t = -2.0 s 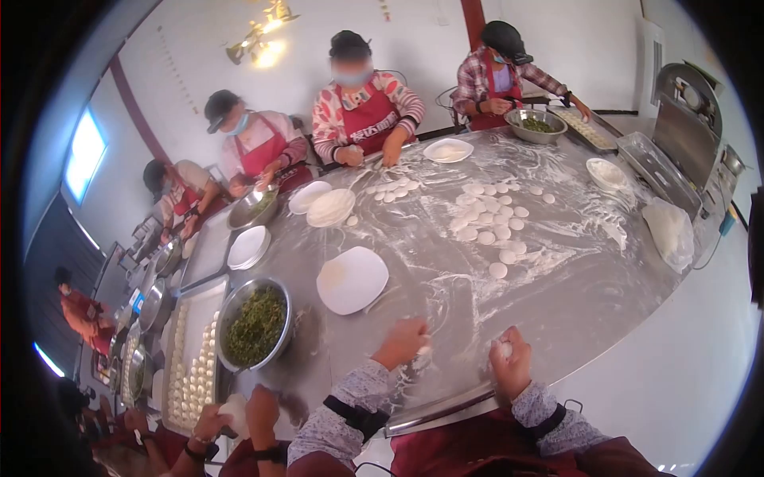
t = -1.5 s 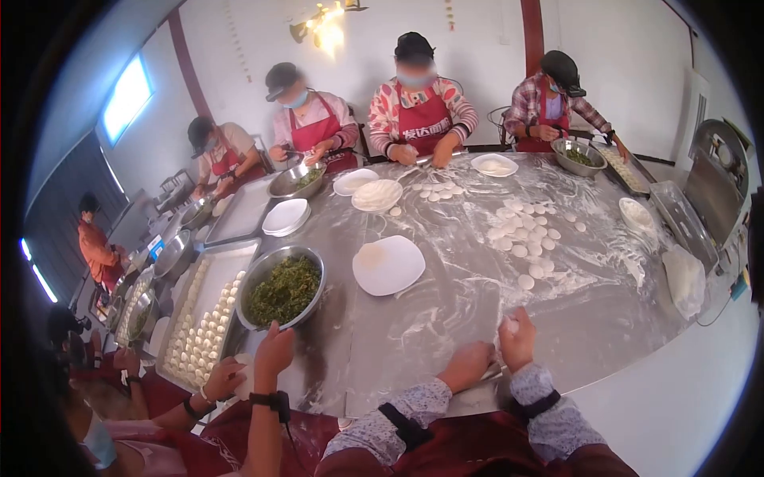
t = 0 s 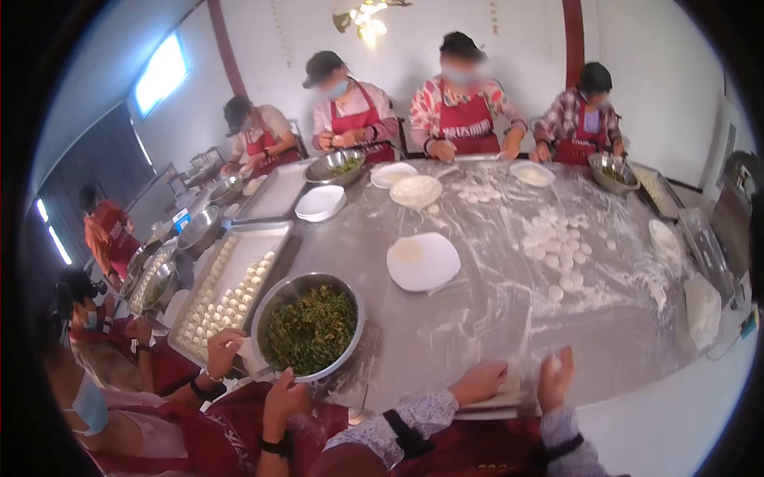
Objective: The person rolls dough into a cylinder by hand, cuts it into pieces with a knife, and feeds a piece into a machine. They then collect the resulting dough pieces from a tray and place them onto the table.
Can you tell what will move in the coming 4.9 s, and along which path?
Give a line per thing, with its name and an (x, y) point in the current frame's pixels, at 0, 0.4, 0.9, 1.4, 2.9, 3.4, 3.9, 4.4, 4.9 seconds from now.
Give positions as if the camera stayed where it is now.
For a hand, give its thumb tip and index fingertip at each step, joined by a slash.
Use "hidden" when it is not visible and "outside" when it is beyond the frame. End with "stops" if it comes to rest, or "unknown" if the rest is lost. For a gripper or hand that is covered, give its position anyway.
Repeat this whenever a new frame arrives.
metal dough roller with white knob: (489, 409) (493, 410) (489, 407) (499, 397) (491, 389) (485, 394) (471, 405) (486, 404) (486, 404)
round dough piece: (506, 384) (506, 389) (508, 387) (515, 381) (513, 369) (513, 373) (424, 268) (413, 252) (413, 252)
left hand: (505, 377)/(503, 376) (505, 375)/(502, 375) (504, 375)/(503, 373) (510, 374)/(510, 369) (512, 368)/(515, 365) (511, 373)/(511, 366) (452, 300)/(440, 275) (497, 405)/(510, 375) (500, 402)/(509, 374)
right hand: (549, 356)/(553, 353) (548, 361)/(551, 365) (550, 351)/(553, 353) (545, 343)/(549, 344) (541, 330)/(545, 331) (543, 336)/(547, 338) (548, 353)/(551, 358) (630, 301)/(625, 299) (615, 245)/(620, 249)

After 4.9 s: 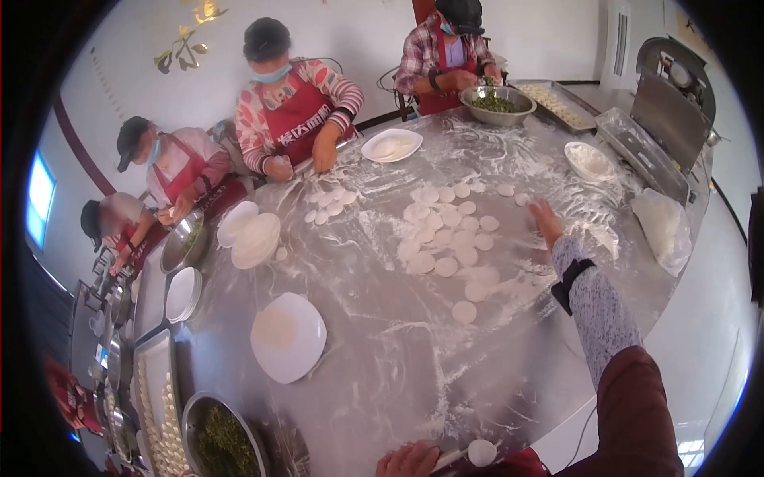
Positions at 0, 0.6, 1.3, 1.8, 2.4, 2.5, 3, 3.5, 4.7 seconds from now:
metal dough roller with white knob: (442, 461) (442, 461) (419, 465) (419, 469) (435, 472) (431, 449) stops
round dough piece: hidden (434, 360) (366, 439) (377, 441) (437, 454) (446, 437) hidden hidden hidden
round dough piece: hidden (424, 321) (352, 375) stops
round dough piece: hidden (432, 302) (365, 346) stops
left hand: outside/(435, 451) outside/(433, 452) (366, 455)/(359, 442) (377, 444)/(362, 431) (438, 444)/(434, 441) (445, 435)/(439, 434) (439, 427)/(435, 425) (433, 431)/(429, 429) (433, 440)/(431, 436)
right hand: (529, 202)/(537, 200) (436, 346)/(441, 305) (457, 434)/(454, 431) (463, 435)/(460, 437) (452, 450)/(465, 448) (444, 405)/(454, 405) (429, 398)/(439, 396) (442, 405)/(452, 404) (444, 403)/(452, 402)

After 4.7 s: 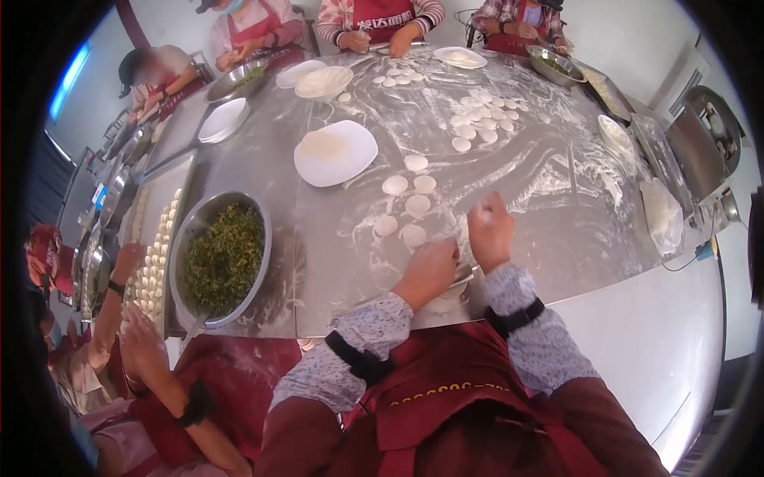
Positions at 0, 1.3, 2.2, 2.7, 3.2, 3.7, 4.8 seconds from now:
metal dough roller with white knob: (434, 291) (439, 298) (434, 300) (421, 315) (426, 314) (438, 289) (438, 302)
round dough piece: hidden (457, 272) (459, 275) (378, 179) (320, 148) stops
round dough piece: (413, 235) (413, 235) (413, 235) (413, 235) (409, 247) hidden (454, 276)
left hand: (454, 259)/(451, 258) (450, 267)/(452, 265) (452, 269)/(452, 267) (357, 172)/(353, 160) (407, 246)/(408, 236) (458, 266)/(454, 263) (447, 265)/(445, 261)
right hand: (481, 208)/(487, 211) (489, 220)/(494, 222) (492, 225)/(497, 231) (500, 247)/(504, 253) (499, 244)/(504, 249) (478, 205)/(485, 210) (491, 230)/(498, 232)

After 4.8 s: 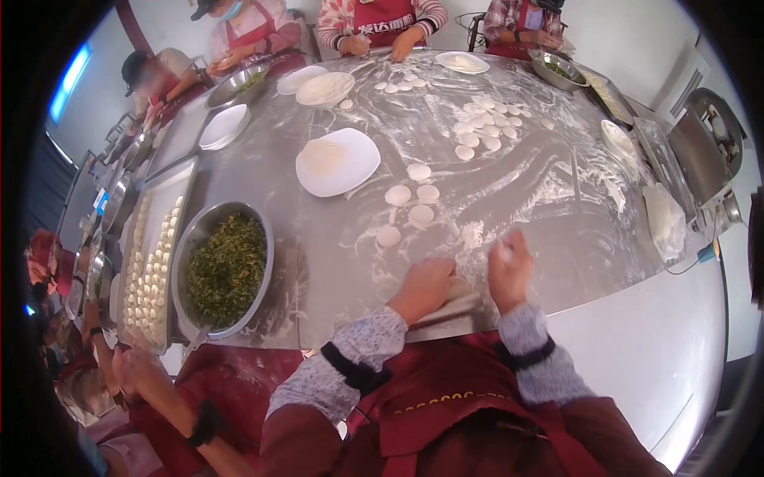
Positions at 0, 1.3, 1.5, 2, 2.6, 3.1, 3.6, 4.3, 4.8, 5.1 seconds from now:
metal dough roller with white knob: (442, 315) (444, 312) (443, 312) (438, 304) (441, 310) (438, 321) (422, 324) (440, 311) (436, 302) (439, 324)
round dough piece: (457, 287) (462, 284) (461, 288) (461, 286) (461, 283) (457, 295) (323, 162) stops
round dough piece: (388, 236) (388, 236) (388, 236) (388, 236) (388, 236) (388, 236) (389, 236) (467, 280) (462, 291) (459, 298)
left hand: (451, 277)/(449, 273) (453, 274)/(452, 270) (452, 282)/(450, 281) (459, 275)/(458, 272) (454, 275)/(456, 272) (453, 291)/(450, 286) (384, 239)/(382, 221) (465, 283)/(463, 278) (455, 272)/(450, 270) (447, 287)/(445, 285)
right hand: (495, 243)/(502, 244) (496, 241)/(501, 244) (496, 242)/(504, 247) (491, 227)/(496, 231) (492, 233)/(499, 236) (505, 254)/(509, 259) (501, 252)/(506, 256) (491, 232)/(498, 237) (481, 214)/(488, 217) (500, 251)/(504, 254)

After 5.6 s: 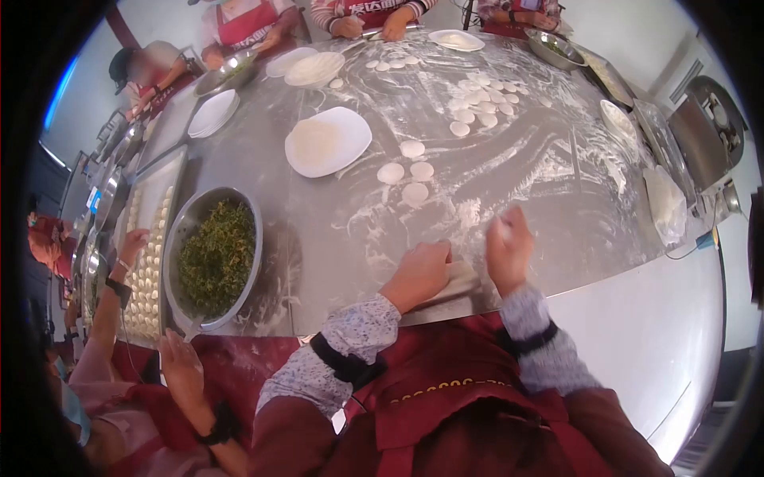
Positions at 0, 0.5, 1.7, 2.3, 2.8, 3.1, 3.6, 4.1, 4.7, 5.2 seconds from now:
metal dough roller with white knob: (434, 299) (434, 284) (437, 309) (437, 291) (436, 285) (437, 310) (436, 308) (420, 314) (427, 308) (442, 309)
round dough piece: (460, 275) hidden (451, 279) (462, 267) (456, 273) (452, 276) (457, 275) (394, 188) (316, 141) (316, 141)
round dough piece: (414, 192) (414, 192) (414, 192) (414, 192) (414, 192) (414, 192) (414, 192) (414, 192) (413, 219) (457, 279)
left hand: (445, 264)/(444, 260) (458, 255)/(455, 253) (444, 261)/(446, 259) (450, 257)/(453, 254) (455, 255)/(456, 250) (442, 259)/(445, 254) (447, 265)/(448, 263) (374, 186)/(369, 163) (411, 212)/(413, 208) (456, 272)/(453, 266)
right hand: (495, 221)/(500, 223) (485, 200)/(491, 204) (505, 245)/(510, 250) (490, 208)/(497, 212) (484, 199)/(492, 202) (504, 241)/(509, 246) (503, 244)/(508, 248) (506, 244)/(509, 251) (500, 234)/(504, 239) (500, 231)/(506, 236)

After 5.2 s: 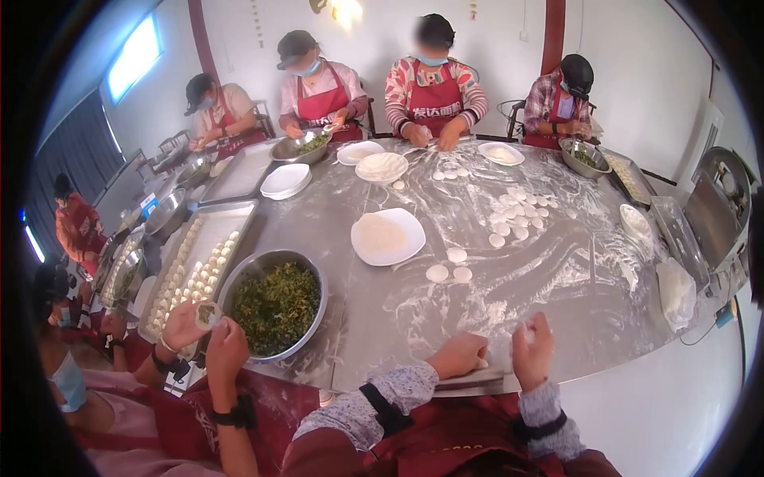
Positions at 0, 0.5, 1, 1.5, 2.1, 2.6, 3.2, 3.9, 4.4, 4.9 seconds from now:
metal dough roller with white knob: (466, 383) (464, 371) (458, 364) (458, 370) (460, 384) (458, 382) (463, 364) (466, 377) (464, 383) (456, 386)
left hand: (480, 357)/(478, 352) (477, 349)/(474, 345) (482, 342)/(479, 339) (483, 335)/(482, 332) (473, 345)/(473, 342) (475, 347)/(474, 344) (478, 342)/(481, 338) (477, 343)/(479, 340) (476, 343)/(476, 341) (470, 350)/(468, 345)
right hand: (518, 324)/(523, 328) (512, 308)/(517, 310) (507, 299)/(511, 302) (505, 296)/(509, 299) (519, 327)/(524, 330) (521, 330)/(526, 333) (509, 300)/(515, 301) (520, 322)/(524, 325) (522, 331)/(528, 335) (521, 337)/(525, 342)

